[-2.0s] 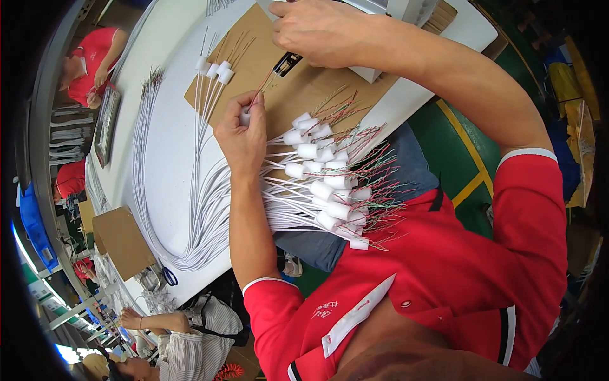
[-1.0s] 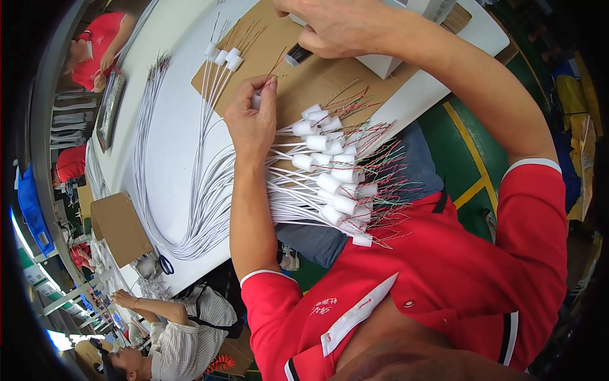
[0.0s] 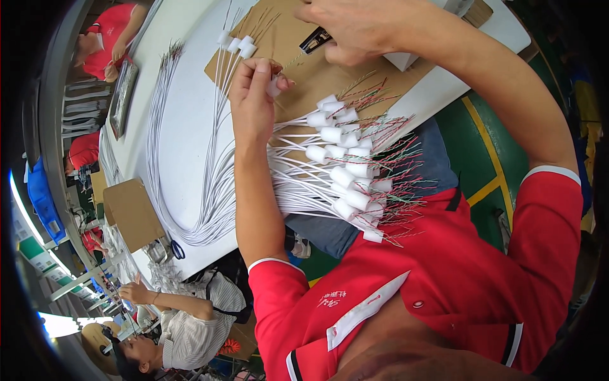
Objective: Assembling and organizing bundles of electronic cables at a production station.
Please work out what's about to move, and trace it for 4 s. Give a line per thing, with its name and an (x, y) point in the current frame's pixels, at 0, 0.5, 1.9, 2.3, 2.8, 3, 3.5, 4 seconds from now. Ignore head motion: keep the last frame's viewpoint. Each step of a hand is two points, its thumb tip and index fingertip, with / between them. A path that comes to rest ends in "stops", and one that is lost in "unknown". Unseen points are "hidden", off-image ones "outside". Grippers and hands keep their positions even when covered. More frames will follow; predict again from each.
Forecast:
white cable with cylindrical sleeve: (273, 88) (260, 90) hidden (275, 88) (275, 89) (278, 89) (284, 83) (268, 84)
left hand: (261, 62)/(271, 63) (273, 66)/(274, 67) unknown
right hand: (337, 38)/(333, 15) (337, 29)/(334, 16) (328, 27)/(329, 19) (328, 28)/(329, 18) (315, 30)/outside (317, 31)/(300, 1) (320, 39)/(300, 10) (341, 24)/(335, 15)

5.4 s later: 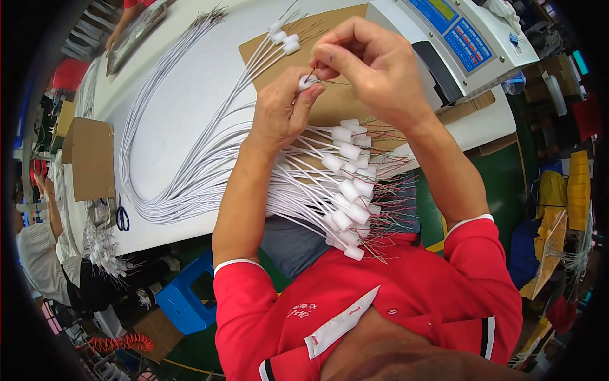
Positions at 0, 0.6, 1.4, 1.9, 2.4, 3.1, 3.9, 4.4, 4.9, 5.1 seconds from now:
white cable with cylindrical sleeve: (307, 84) (327, 88) (349, 125) stops
white cable with cylindrical sleeve: (291, 47) (291, 47) (291, 47) (295, 41) (291, 39) (291, 41) (326, 50) (332, 86) (324, 83) (326, 82)
left hand: (321, 87)/(318, 75) (328, 93)/(319, 71) (240, 76)/(235, 75) (252, 74)/(248, 75) (246, 65)/(244, 63) (249, 73)/(245, 70) (295, 75)/(282, 48) (332, 89)/(332, 55) (326, 87)/(324, 53) (328, 87)/(326, 53)
right hand: (322, 52)/(319, 48) (372, 90)/(362, 86) (388, 134)/(385, 122) (377, 144)/(373, 133) (373, 141)/(369, 130) (371, 130)/(370, 116) (345, 73)/(343, 61) (349, 82)/(344, 73) (382, 65)/(381, 46) (386, 63)/(384, 44)

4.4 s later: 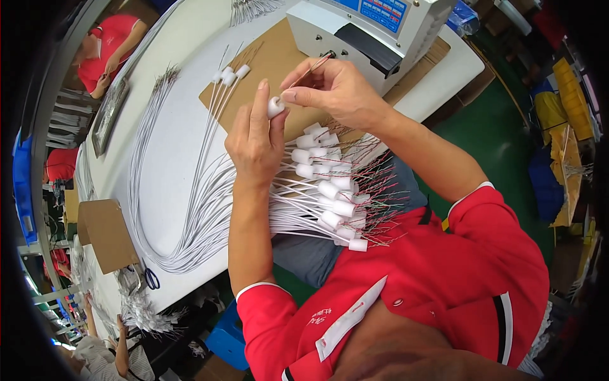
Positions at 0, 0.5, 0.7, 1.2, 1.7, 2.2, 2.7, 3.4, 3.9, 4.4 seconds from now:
white cable with cylindrical sleeve: (275, 107) (268, 108) (270, 105) (269, 106) (270, 105) (268, 109) (275, 117) (270, 122) (269, 123) (260, 121)
left hand: (283, 108)/(266, 80) (277, 108)/(259, 81) (278, 107)/(261, 80) (278, 107)/(261, 81) (278, 108)/(262, 82) (279, 112)/(268, 89) (283, 115)/(284, 100) (286, 114)/(279, 103) (284, 111)/(280, 105) (273, 105)/(270, 101)
right hand: (289, 97)/(284, 90) (310, 69)/(305, 52) (312, 66)/(307, 49) (304, 77)/(296, 73) (304, 74)/(296, 71) (301, 74)/(294, 75) (314, 104)/(308, 101) (309, 94)/(303, 92) (320, 86)/(319, 84) (331, 66)/(324, 56)

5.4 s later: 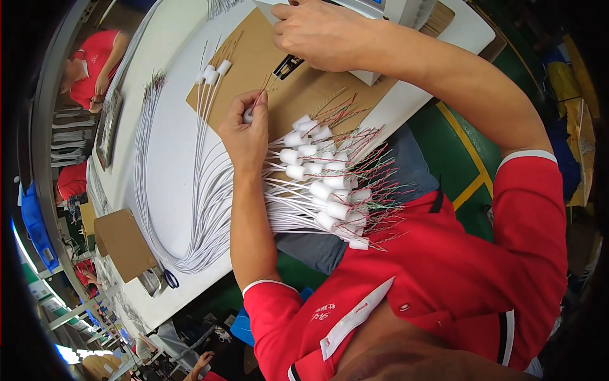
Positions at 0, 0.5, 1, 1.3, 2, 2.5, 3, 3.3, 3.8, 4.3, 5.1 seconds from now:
white cable with cylindrical sleeve: (248, 115) (252, 113) (273, 90) (266, 73) (255, 156) (237, 156) (235, 165) (257, 166) (257, 161) (256, 158) (256, 156)
left hand: (262, 97)/(260, 96) (264, 95)/(262, 93) (280, 77)/(280, 69) (278, 63)/(280, 57) (276, 133)/(274, 120) (251, 130)/(253, 123) (252, 129)/(253, 129) (272, 136)/(273, 134) (271, 132)/(270, 128) (274, 129)/(270, 126) (276, 125)/(271, 121)
right hand: (303, 46)/(303, 39) (301, 48)/(279, 26) (318, 14)/(285, 4) outside (351, 56)/(303, 23) (335, 72)/(313, 37) (338, 57)/(330, 44) (335, 57)/(328, 46) (332, 56)/(325, 43) (325, 67)/(304, 24) (322, 67)/(289, 23)

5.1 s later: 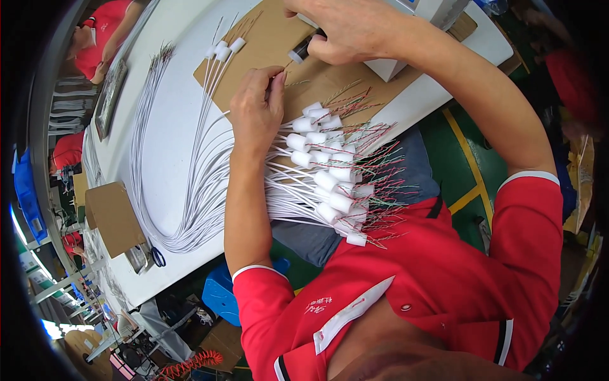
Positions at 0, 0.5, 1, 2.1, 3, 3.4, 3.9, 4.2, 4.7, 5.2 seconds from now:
white cable with cylindrical sleeve: (265, 93) (264, 96) (263, 103) (298, 144) hidden hidden hidden hidden hidden hidden
white cable with cylindrical sleeve: (237, 45) (237, 45) (237, 45) (237, 45) (278, 82) (271, 85) (273, 83) (271, 84) (268, 87) (266, 93)
left hand: (283, 74)/(280, 72) (280, 90)/(273, 80) (271, 107)/(266, 94) (214, 100)/(209, 97) (279, 90)/(260, 62) (278, 91)/(256, 65) (279, 90)/(258, 66) (277, 89)/(256, 67) (269, 87)/(252, 73) (254, 92)/(260, 70)
right hand: (317, 38)/(301, 10) (322, 47)/(311, 17) (326, 29)/(322, 26) (304, 153)/(303, 131) (282, 76)/(278, 61) (302, 41)/(297, 18) (300, 41)/(296, 16) (299, 40)/(297, 15) (298, 36)/(295, 17) (292, 67)/(272, 44)

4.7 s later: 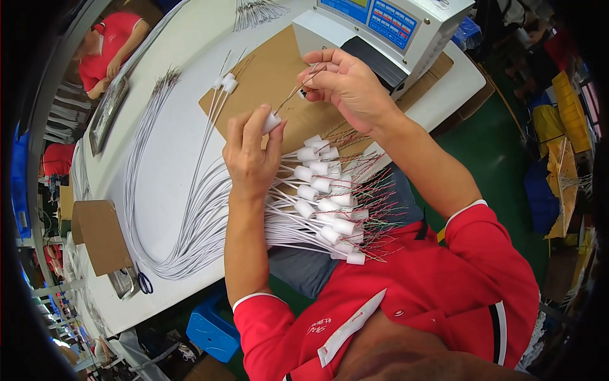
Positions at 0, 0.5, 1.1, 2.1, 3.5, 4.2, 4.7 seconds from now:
white cable with cylindrical sleeve: (270, 122) (267, 128) (263, 125) (260, 136) (258, 128) (263, 125) (269, 128)
left hand: (278, 120)/(266, 104) (265, 123)/(270, 103) (263, 124)/(268, 98) (277, 116)/(277, 110) (278, 111)/(276, 109) (283, 110)/(281, 109) (275, 105)/(278, 102)
right hand: (309, 75)/(305, 58) (305, 102)/(288, 80) (316, 103)/(292, 96) (319, 87)/(313, 80) (327, 79)/(321, 65) (324, 77)/(309, 51) (324, 84)/(314, 57)

